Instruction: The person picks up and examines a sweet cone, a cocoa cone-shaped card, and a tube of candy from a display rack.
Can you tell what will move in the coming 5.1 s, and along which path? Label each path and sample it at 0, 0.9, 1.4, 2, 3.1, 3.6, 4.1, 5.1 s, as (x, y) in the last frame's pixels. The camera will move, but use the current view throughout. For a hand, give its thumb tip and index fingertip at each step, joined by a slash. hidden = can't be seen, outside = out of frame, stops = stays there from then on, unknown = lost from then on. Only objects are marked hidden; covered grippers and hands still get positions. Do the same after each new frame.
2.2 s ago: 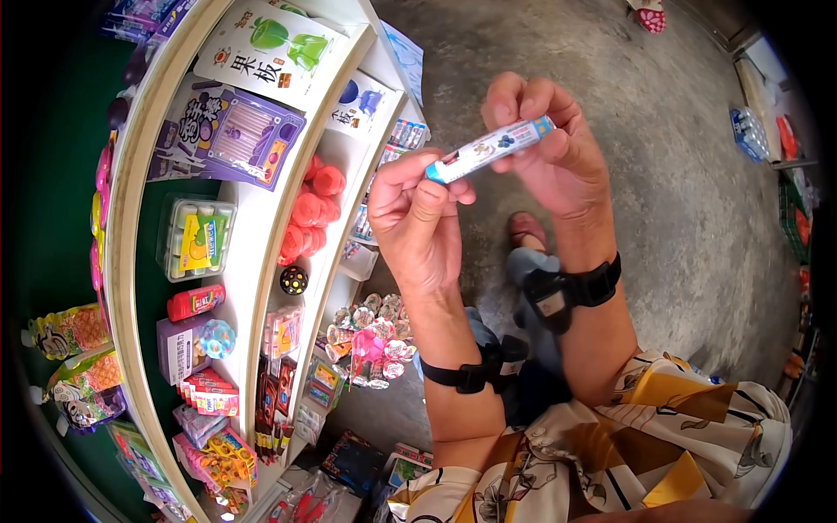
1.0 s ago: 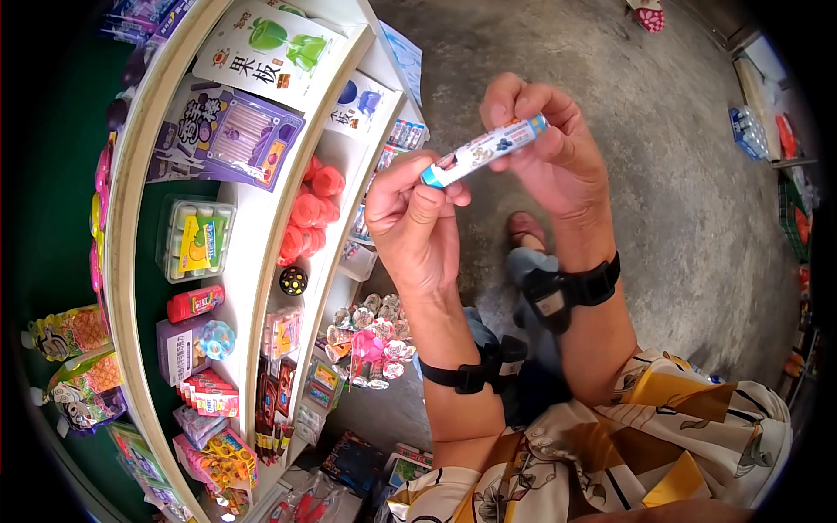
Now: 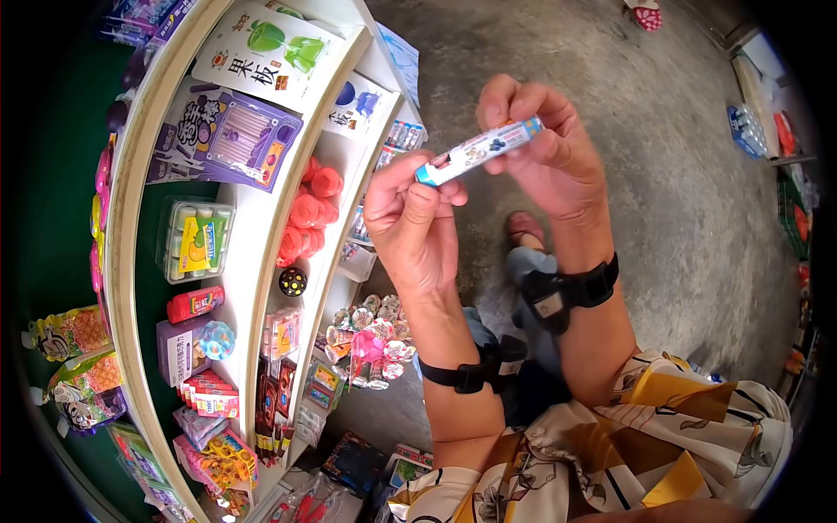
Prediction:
left hand: (417, 192)/(411, 160) (411, 211)/(416, 178) (413, 203)/(421, 171) (416, 198)/(424, 165) (415, 199)/(423, 166) (415, 199)/(424, 166) (418, 198)/(424, 162) (419, 198)/(427, 168)

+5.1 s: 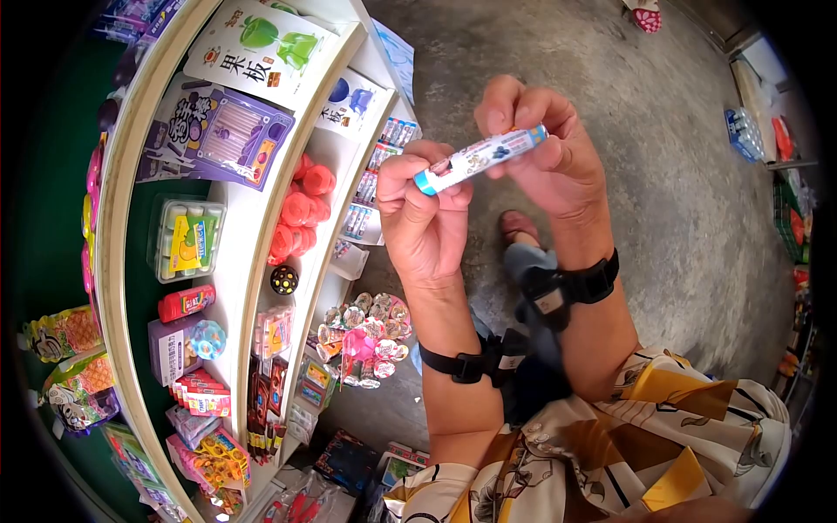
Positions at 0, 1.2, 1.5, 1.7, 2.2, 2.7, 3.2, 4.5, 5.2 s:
white candy tube with blue ends: (480, 160) (483, 156) (481, 157) (477, 159) (467, 163) (465, 165) (472, 160) (462, 145) (462, 151)
left hand: (409, 200)/(418, 169) (402, 200)/(416, 166) (402, 201)/(417, 166) (398, 203)/(413, 169) (393, 206)/(406, 169) (392, 207)/(401, 168) (397, 205)/(410, 177) (367, 183)/(396, 142) (366, 201)/(404, 155)
right hand: (559, 157)/(515, 124) (560, 159)/(522, 125) (555, 158)/(519, 123) (552, 158)/(513, 126) (542, 161)/(504, 128) (538, 164)/(504, 127) (551, 159)/(508, 125) (515, 152)/(495, 119) (502, 153)/(495, 117)

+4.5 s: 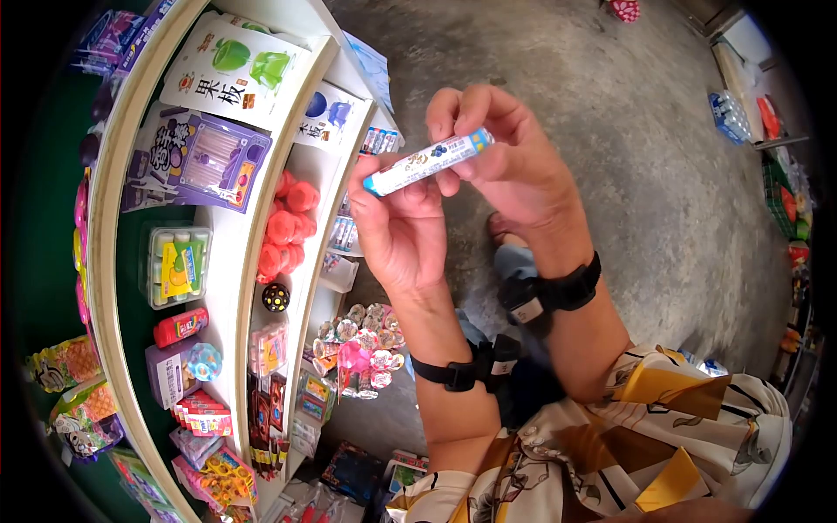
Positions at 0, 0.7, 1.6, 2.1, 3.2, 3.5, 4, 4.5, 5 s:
white candy tube with blue ends: (428, 162) (429, 167) (424, 183) (428, 184) (430, 181) (429, 180) (424, 168) (423, 177) (421, 185)
left hand: (338, 206)/(364, 163) (337, 225)/(373, 175) (343, 247)/(380, 195) (348, 254)/(376, 196) (354, 249)/(371, 189) (343, 241)/(369, 188) (339, 218)/(381, 194) (335, 228)/(380, 207) (336, 245)/(378, 203)
right hand: (481, 166)/(460, 132) (468, 167)/(460, 130) (483, 182)/(456, 143) (487, 190)/(458, 146) (485, 189)/(457, 148) (482, 183)/(456, 147) (476, 157)/(436, 125) (476, 175)/(443, 141) (476, 182)/(440, 149)

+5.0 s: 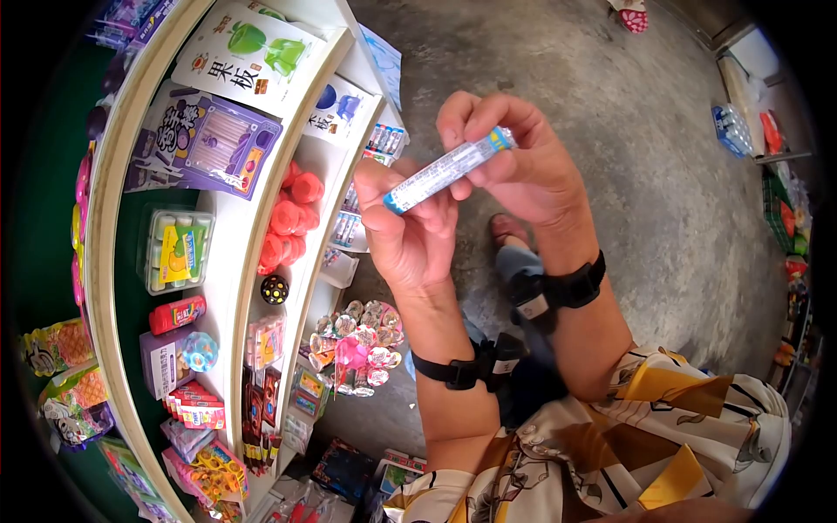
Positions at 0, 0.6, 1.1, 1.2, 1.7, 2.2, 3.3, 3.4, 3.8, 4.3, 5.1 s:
left hand: (357, 226)/(399, 188) (349, 229)/(397, 195) (350, 228)/(391, 189) (353, 229)/(391, 187) (344, 213)/(397, 185) (341, 209)/(396, 194) (338, 212)/(400, 201) (343, 215)/(401, 200) (337, 213)/(399, 198) (343, 208)/(405, 192) (336, 212)/(399, 198)

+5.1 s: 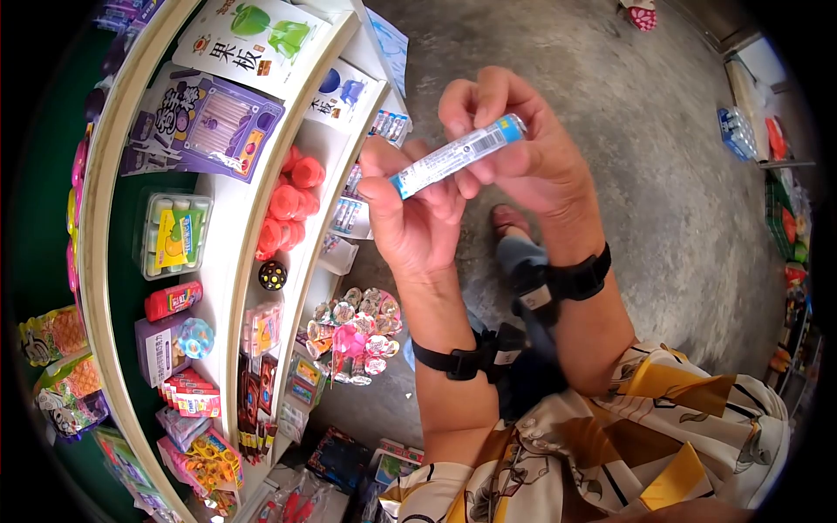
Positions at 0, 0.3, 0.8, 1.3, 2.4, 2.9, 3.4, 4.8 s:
white candy tube with blue ends: (456, 156) (458, 156) (458, 154) (457, 155) (445, 153) (448, 147) (448, 147) (448, 131)
left hand: (339, 191)/(405, 180) (342, 192)/(409, 181) (333, 196)/(395, 180) (339, 192)/(408, 177) (339, 201)/(392, 175) (356, 199)/(396, 172) (359, 203)/(390, 165) (348, 165)/(392, 153)
right hand: (509, 162)/(491, 122) (512, 162)/(492, 123) (511, 163)/(489, 122) (512, 164)/(491, 122) (505, 155)/(469, 117) (500, 148)/(465, 107) (501, 142)/(470, 101) (486, 119)/(463, 94)

